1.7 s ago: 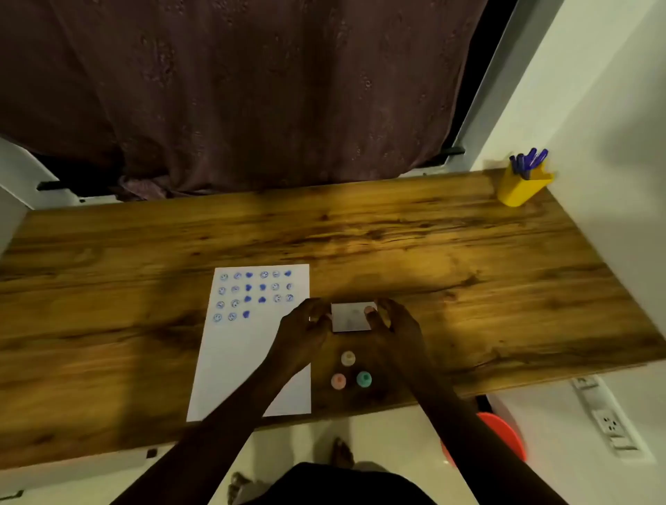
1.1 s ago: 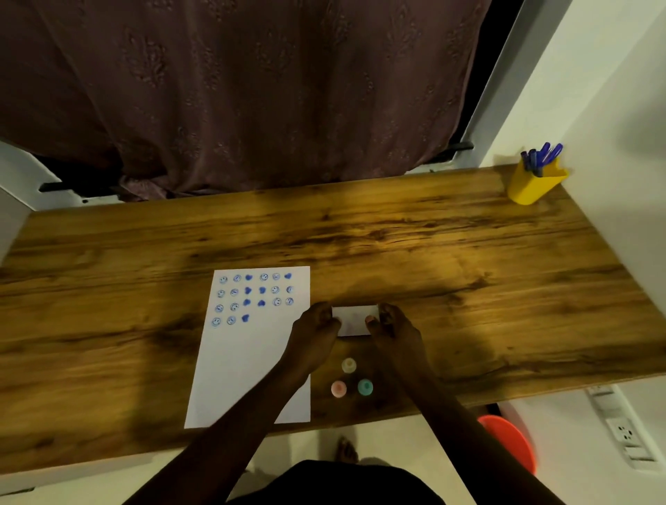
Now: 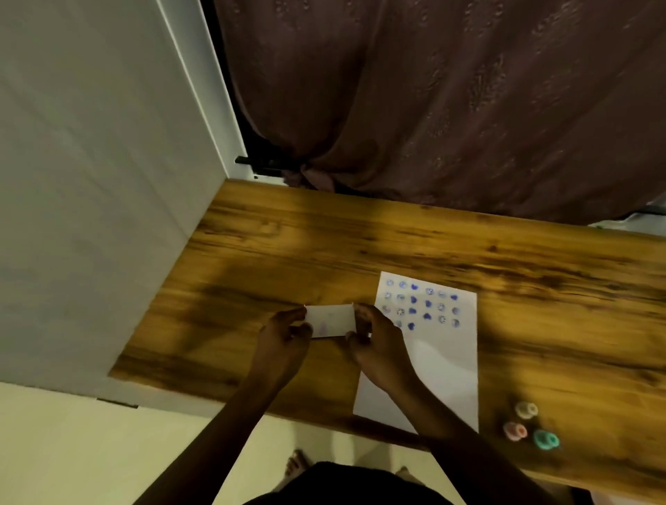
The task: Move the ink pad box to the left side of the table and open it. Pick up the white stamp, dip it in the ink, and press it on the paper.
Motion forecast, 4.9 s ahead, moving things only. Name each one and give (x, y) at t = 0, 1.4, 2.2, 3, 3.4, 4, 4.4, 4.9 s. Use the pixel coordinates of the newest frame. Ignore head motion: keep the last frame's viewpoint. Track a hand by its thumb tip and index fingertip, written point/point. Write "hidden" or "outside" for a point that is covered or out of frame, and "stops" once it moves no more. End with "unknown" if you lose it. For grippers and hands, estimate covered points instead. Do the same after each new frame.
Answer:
ink pad box with white lid: (330, 320) (323, 341) (320, 332) (321, 333) (316, 325) stops
white stamp: (526, 410) (526, 410) (526, 410) (526, 410) (526, 410) (529, 407) (513, 372) (466, 347)
left hand: (305, 325)/(304, 310) (310, 352)/(313, 325) (304, 306)/(309, 298) (322, 310)/(322, 296) (409, 338)/(407, 319) (495, 390)/(487, 371) (503, 383)/(506, 364) (461, 352)/(473, 318)
right hand: (347, 334)/(353, 304) (332, 350)/(342, 319) (334, 344)/(342, 320) (345, 346)/(349, 321) (429, 355)/(439, 335) (528, 409)/(531, 396) (529, 370)/(528, 376) (479, 339)/(472, 331)

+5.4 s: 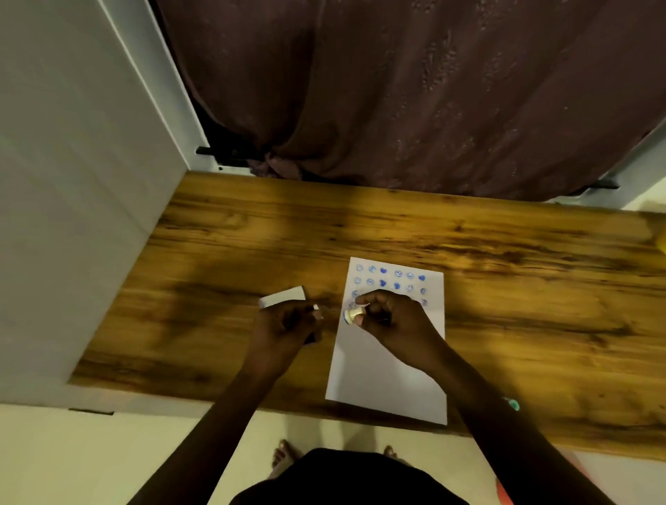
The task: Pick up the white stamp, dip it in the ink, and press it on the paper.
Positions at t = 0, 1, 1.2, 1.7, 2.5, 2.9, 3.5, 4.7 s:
white stamp: (355, 313) (303, 333) (302, 333) (327, 311) (396, 307) (394, 309) (412, 284) (440, 329)
white stamp cap: (316, 310) (259, 321) (263, 319) (282, 324) (321, 323) (328, 317) (343, 313) (444, 329)
left hand: (318, 316)/(319, 309) (259, 327)/(261, 313) (261, 325)/(261, 312) (282, 329)/(282, 316) (325, 329)/(322, 307) (332, 322)/(329, 300) (345, 319)/(346, 306) (442, 335)/(454, 309)
right hand: (352, 318)/(354, 303) (306, 334)/(305, 322) (309, 343)/(312, 329) (324, 309)/(329, 312) (392, 309)/(400, 303) (392, 313)/(400, 303) (410, 284)/(417, 294) (453, 327)/(451, 333)

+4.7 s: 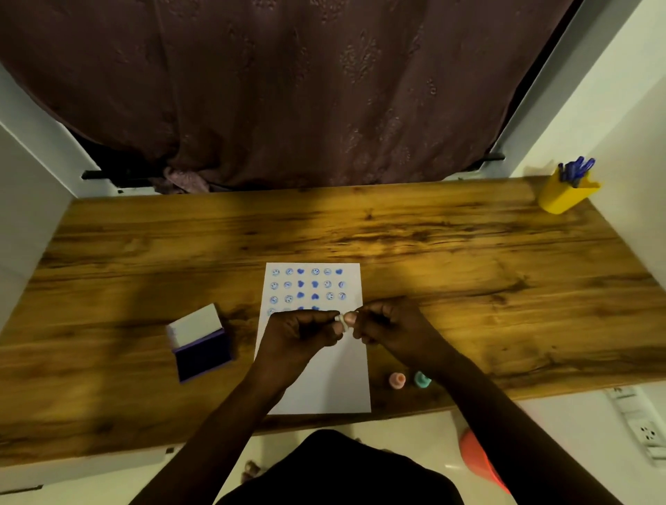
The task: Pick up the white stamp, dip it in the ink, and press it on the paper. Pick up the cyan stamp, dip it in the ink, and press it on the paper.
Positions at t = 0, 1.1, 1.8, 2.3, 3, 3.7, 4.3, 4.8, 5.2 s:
white stamp: (347, 320) (388, 271) stops
cyan stamp: (421, 380) (421, 380) (424, 377) (394, 329) (312, 327) (190, 356) (185, 366) (184, 365) (204, 333)
cyan stamp cap: hidden hidden hidden (391, 329) (296, 331) (126, 383) (98, 394) (106, 375) (169, 349)
left hand: (339, 326)/(341, 300) (349, 338)/(351, 322) (390, 337)/(394, 329) (389, 337)/(395, 310) (294, 334)/(297, 322) (117, 384)/(128, 380) (88, 395)/(101, 392) (98, 378)/(107, 376) (163, 352)/(171, 347)
right hand: (350, 317)/(349, 323) (394, 276)/(399, 255) (422, 383)/(420, 365) (400, 325)/(400, 330) (315, 335)/(310, 315) (184, 363)/(193, 346) (181, 372)/(186, 358) (177, 368)/(182, 352) (194, 339)/(206, 329)

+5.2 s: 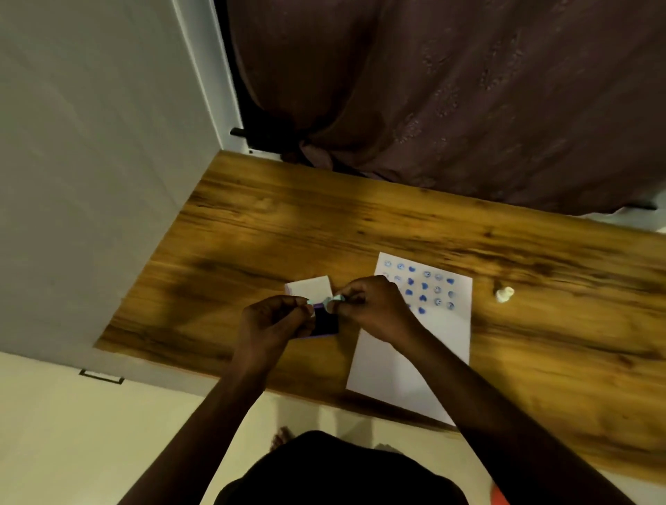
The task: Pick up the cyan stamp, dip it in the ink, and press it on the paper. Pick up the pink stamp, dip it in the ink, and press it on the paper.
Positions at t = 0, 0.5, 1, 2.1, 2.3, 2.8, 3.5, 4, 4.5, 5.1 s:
cyan stamp: (333, 302) (455, 308) (441, 312) (474, 297) (471, 317) (477, 350) (510, 336) (533, 298) (525, 299) (524, 299)
cyan stamp cap: (310, 307) (389, 314) (389, 311) (408, 317) (433, 323) (470, 349) hidden hidden hidden hidden
left hand: (306, 309)/(311, 306) (388, 315)/(391, 315) (387, 309)/(389, 308) (407, 318)/(405, 311) (432, 326)/(428, 315) (463, 352)/(480, 332) (495, 351)/(501, 327) (473, 354)/(476, 337) (465, 354)/(474, 336) (456, 354)/(461, 336)
right hand: (328, 305)/(335, 299) (452, 308)/(456, 309) (436, 312)/(439, 302) (472, 300)/(474, 299) (474, 322)/(469, 312) (480, 355)/(474, 340) (515, 340)/(513, 335) (536, 302)/(538, 295) (526, 299)/(530, 291) (514, 340)/(519, 332)

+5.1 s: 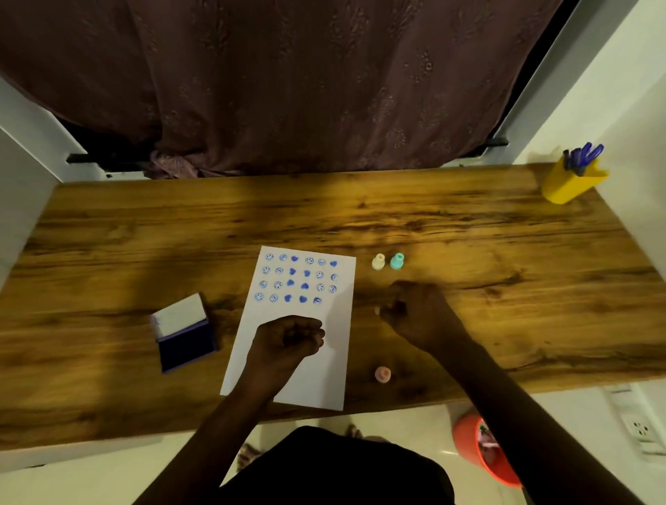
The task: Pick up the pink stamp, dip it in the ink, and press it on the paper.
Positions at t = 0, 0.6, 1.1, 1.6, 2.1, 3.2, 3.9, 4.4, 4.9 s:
pink stamp: (383, 374) (381, 373) (349, 345) (292, 345) (233, 331) (170, 357) (172, 341) (308, 308) (333, 296)
pink stamp cap: hidden hidden hidden (285, 345) (189, 345) (91, 370) (125, 351) (230, 339) (258, 333)
left hand: (320, 339)/(319, 321) (317, 345)/(314, 328) (323, 352)/(322, 327) (285, 347)/(282, 323) (189, 353)/(183, 331) (88, 376)/(95, 371) (125, 357)/(130, 348) (231, 341)/(233, 334) (259, 335)/(259, 327)
right hand: (377, 308)/(385, 297) (368, 373)/(383, 365) (348, 335)/(358, 350) (294, 333)/(298, 332) (223, 334)/(232, 326) (169, 370)/(172, 351) (163, 344)/(174, 338) (299, 309)/(309, 306) (328, 294)/(335, 295)

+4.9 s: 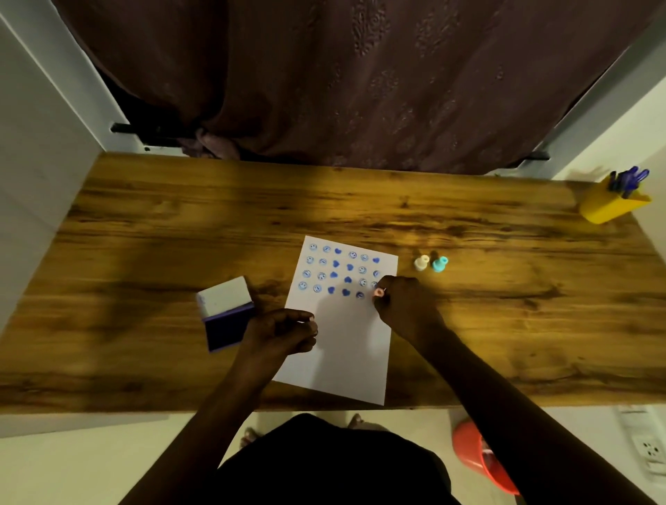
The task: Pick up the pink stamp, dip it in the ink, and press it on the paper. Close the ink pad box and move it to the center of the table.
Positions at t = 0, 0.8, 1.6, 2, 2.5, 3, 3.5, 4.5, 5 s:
pink stamp: (379, 293) (374, 296) (392, 320) (395, 336) (415, 331) (445, 287) (437, 277) stops
pink stamp cap: (312, 322) (321, 318) (354, 328) (383, 335) (408, 331) hidden hidden hidden hidden
left hand: (314, 324)/(313, 316) (321, 320)/(318, 311) (355, 333)/(355, 316) (380, 338)/(389, 315) (407, 334)/(412, 313) (413, 329)/(406, 307) (402, 332)/(398, 313) (332, 314)/(333, 302) (217, 321)/(221, 314)
right hand: (376, 290)/(380, 292) (370, 297)/(375, 286) (392, 321)/(388, 311) (395, 337)/(389, 323) (420, 328)/(411, 328) (444, 283)/(446, 283) (436, 277)/(438, 269) (373, 293)/(373, 289) (273, 293)/(272, 289)

